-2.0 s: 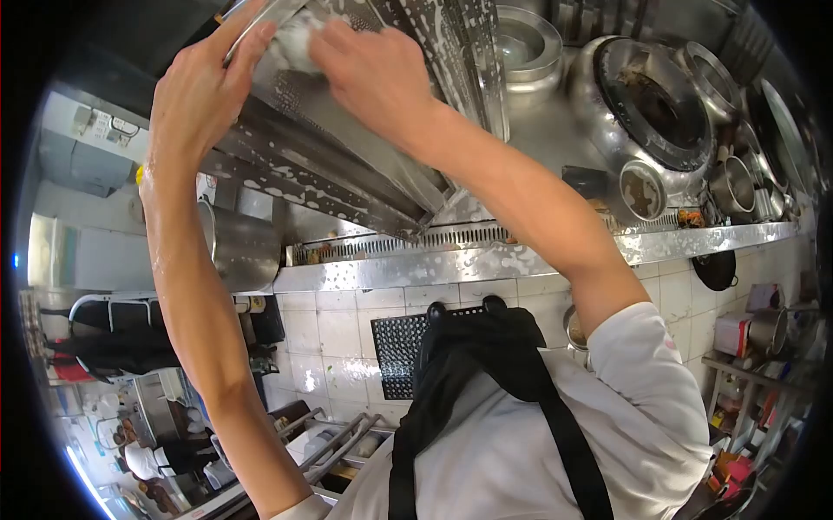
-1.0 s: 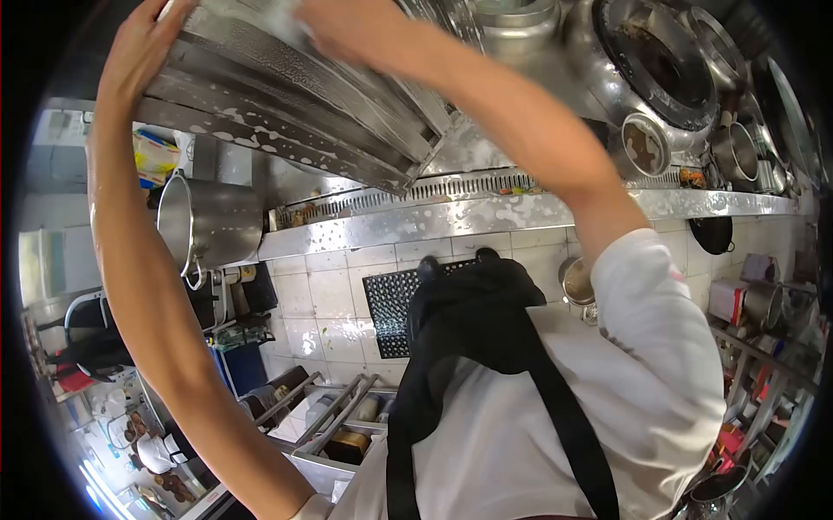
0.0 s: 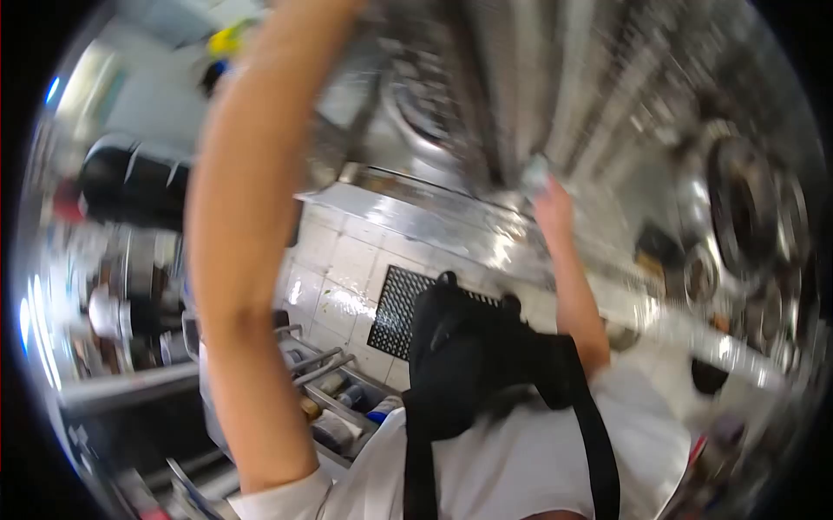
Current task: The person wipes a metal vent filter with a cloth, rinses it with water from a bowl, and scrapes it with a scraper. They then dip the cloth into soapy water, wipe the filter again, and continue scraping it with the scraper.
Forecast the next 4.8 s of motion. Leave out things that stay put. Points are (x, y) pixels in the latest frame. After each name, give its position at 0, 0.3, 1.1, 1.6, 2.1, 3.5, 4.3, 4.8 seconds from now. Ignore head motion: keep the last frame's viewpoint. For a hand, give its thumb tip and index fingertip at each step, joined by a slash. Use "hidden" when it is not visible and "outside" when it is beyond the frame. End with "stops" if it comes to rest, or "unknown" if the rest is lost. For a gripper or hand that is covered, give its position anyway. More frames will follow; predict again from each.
slatted metal vent filter: (534, 84) (404, 76) (374, 65) (482, 28) (546, 68) (538, 115) (481, 37) (444, 106)
pale blue-green cloth: (535, 174) (267, 140) (232, 144) (459, 182) outside outside outside outside
right hand: (537, 192)/(534, 185) (291, 158)/(283, 138) (240, 158)/(236, 145) (446, 185)/(458, 161) outside outside (492, 198)/(496, 194) outside

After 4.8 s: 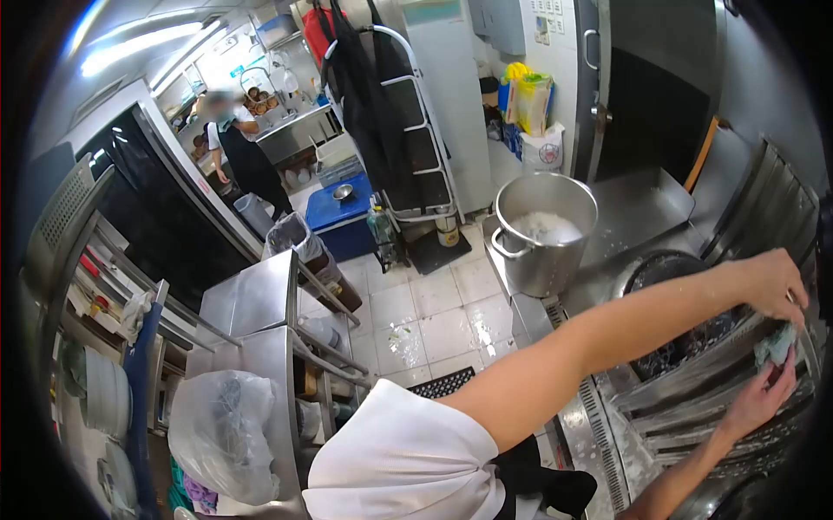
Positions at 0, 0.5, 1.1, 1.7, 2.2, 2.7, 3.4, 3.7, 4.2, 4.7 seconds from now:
slatted metal vent filter: (709, 396) (702, 407) (694, 404) (702, 409) (686, 421) (673, 406) (650, 389) stops
pale blue-green cloth: (776, 347) (771, 342) (773, 351) (785, 414) (787, 307) (802, 343) (777, 311) (763, 295) (767, 311) (769, 325)
left hand: (793, 332)/(798, 305) (788, 333)/(797, 305) (789, 332)/(795, 325) (775, 352)/(793, 291) (763, 362)/(776, 325) (748, 364)/(758, 335) (722, 342)/(735, 308) (723, 336)/(737, 305) (715, 339)/(728, 308) (715, 343)/(729, 310)

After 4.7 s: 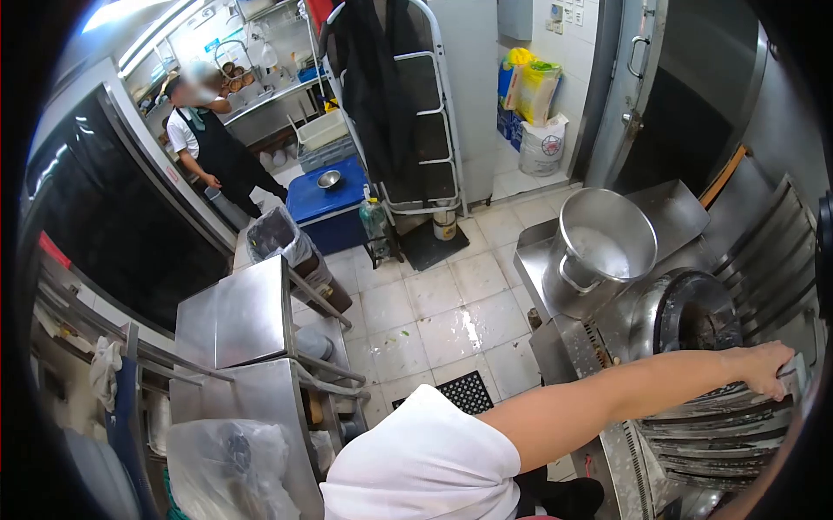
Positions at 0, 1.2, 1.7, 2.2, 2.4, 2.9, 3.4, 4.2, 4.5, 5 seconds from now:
slatted metal vent filter: (722, 432) (741, 479) (739, 499) (738, 489) (740, 487) (744, 467) hidden (750, 391) (742, 373) (766, 387)
pale blue-green cloth: (794, 373) hidden hidden hidden hidden hidden (678, 519) stops
left hand: (774, 402)/(783, 374) (775, 434)/(785, 410) unknown

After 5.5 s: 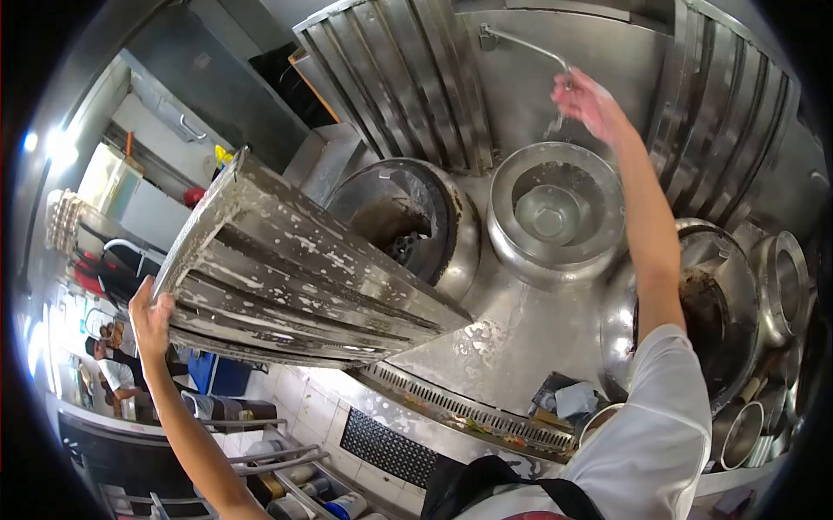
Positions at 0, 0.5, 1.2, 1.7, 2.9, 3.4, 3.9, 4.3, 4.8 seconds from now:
slatted metal vent filter: (293, 279) (288, 279) (285, 311) (267, 343) hidden (268, 346) (268, 341) (269, 336) (276, 316)
shiny steel bowl: (547, 214) (555, 212) (577, 222) (264, 484) hidden (189, 471) (208, 465) (225, 460) (609, 260)
left hand: (167, 297)/(151, 280) (172, 291)/(162, 292) (173, 284)/(166, 286) (195, 275)/(194, 234) unknown
right hand: (576, 69)/(561, 82) (568, 214)/(571, 216) (614, 224)/(606, 221) (580, 281)/(577, 310) unknown

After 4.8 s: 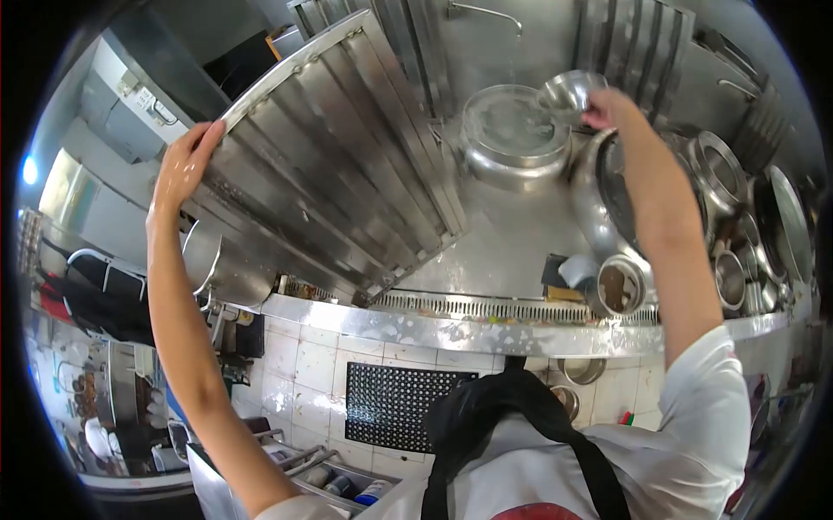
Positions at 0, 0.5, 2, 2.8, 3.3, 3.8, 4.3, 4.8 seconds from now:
slatted metal vent filter: (332, 169) (344, 155) (301, 226) (306, 211) (322, 220) (334, 196) (335, 195) (320, 226)
shiny steel bowl: (571, 96) (520, 113) (365, 179) (466, 100) (593, 51) (537, 111) (551, 95) (376, 238)
left hand: (221, 125)/(216, 127) (221, 130)/(211, 131) (213, 180)/(182, 162) (198, 136)/(205, 136) (227, 155)/(219, 140) (187, 182)/(174, 181) (167, 188)/(171, 178) (201, 141)/(205, 139)
right hand: (580, 96)/(579, 100) (538, 124)/(549, 101) (422, 152)/(434, 175) (497, 50)/(516, 61) (622, 29)/(625, 39) (550, 124)/(555, 97) (586, 107)/(575, 100) (454, 213)/(457, 216)

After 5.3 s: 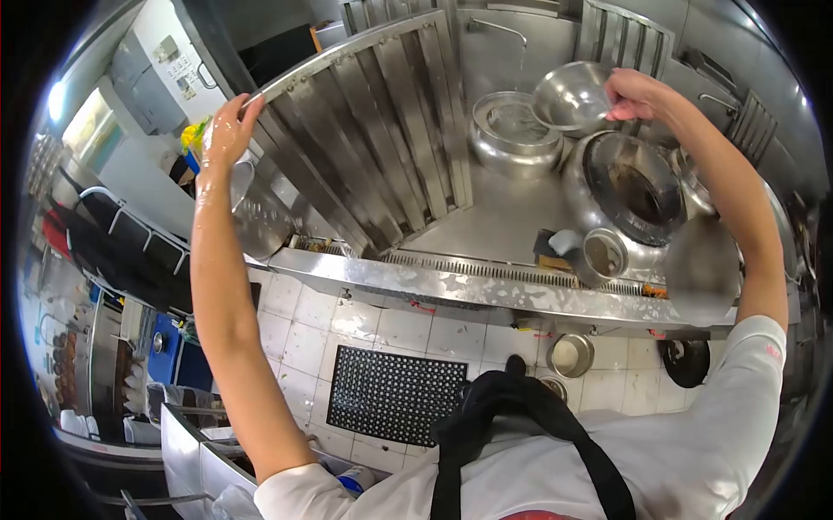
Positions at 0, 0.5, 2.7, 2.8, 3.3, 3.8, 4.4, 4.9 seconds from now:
slatted metal vent filter: (371, 136) (402, 123) (530, 245) (532, 253) (504, 124) (494, 133) (413, 171) (410, 189)
pale blue-green cloth: (565, 242) (565, 242) (565, 242) (565, 242) (565, 242) (565, 242) (561, 241) (517, 222)
shiny steel bowl: (575, 97) (529, 51) (520, 118) stops
left hand: (263, 97)/(248, 94) (415, 36)/(384, 30) (401, 45)/(409, 35) (408, 35)/(419, 28) (469, 24)/(476, 22) (437, 60)/(448, 55) (321, 135)/(333, 126) (331, 179)/(337, 177)
right hand: (608, 93)/(602, 93) (568, 46)/(565, 46) (634, 279)/(661, 256) (645, 323)/(675, 293) (531, 201)/(598, 227) (384, 128)/(429, 112) (558, 239)/(565, 230) (520, 218)/(529, 213)

